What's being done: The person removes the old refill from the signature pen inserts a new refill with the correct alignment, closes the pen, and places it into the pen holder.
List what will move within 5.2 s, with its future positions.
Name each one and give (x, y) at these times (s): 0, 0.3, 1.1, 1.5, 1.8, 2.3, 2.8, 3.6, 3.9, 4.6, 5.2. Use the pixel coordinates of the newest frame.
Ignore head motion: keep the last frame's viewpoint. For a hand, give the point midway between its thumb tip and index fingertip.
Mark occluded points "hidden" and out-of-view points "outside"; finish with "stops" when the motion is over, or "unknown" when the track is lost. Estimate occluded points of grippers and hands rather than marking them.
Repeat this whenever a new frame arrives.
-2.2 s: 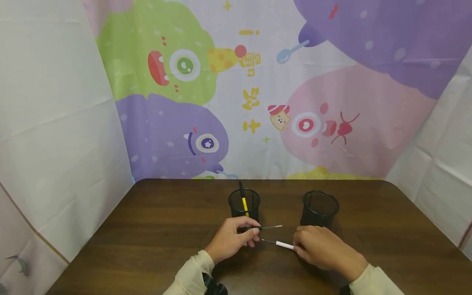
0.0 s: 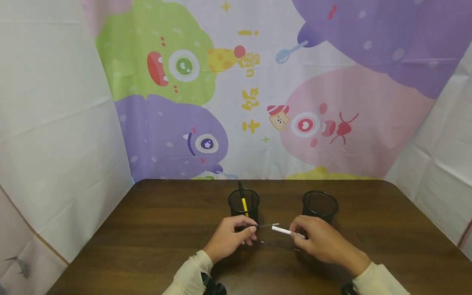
white pen barrel: (286, 232) (286, 228) (291, 219) (290, 220) (290, 220) (286, 224) (282, 225) (277, 227) stops
right hand: (287, 230) (285, 225) (293, 215) (293, 216) (293, 216) (288, 219) (284, 221) (278, 223) (278, 223) (276, 222) (275, 226)

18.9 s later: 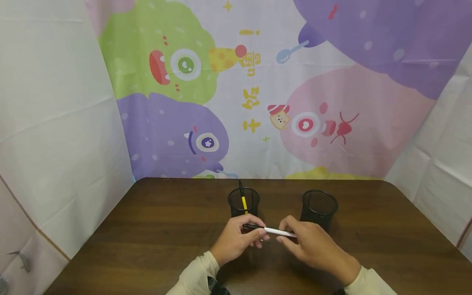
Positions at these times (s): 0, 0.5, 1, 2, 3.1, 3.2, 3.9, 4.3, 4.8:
left hand: (262, 225) (262, 226) (262, 225) (261, 224) (255, 218) stops

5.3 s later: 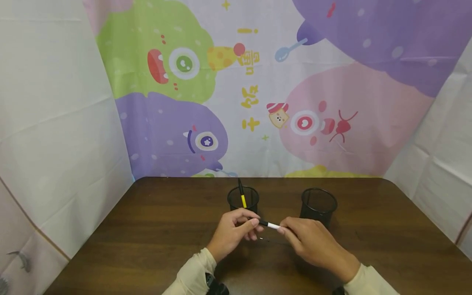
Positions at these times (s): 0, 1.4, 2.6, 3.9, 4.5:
white pen barrel: (278, 227) (275, 231) (267, 234) (253, 225) (247, 219)
black pen grip section with refill: (258, 221) (257, 217) (250, 211) (238, 201) (231, 194)
left hand: (256, 217) (261, 216) (252, 210) (242, 200) (234, 193)

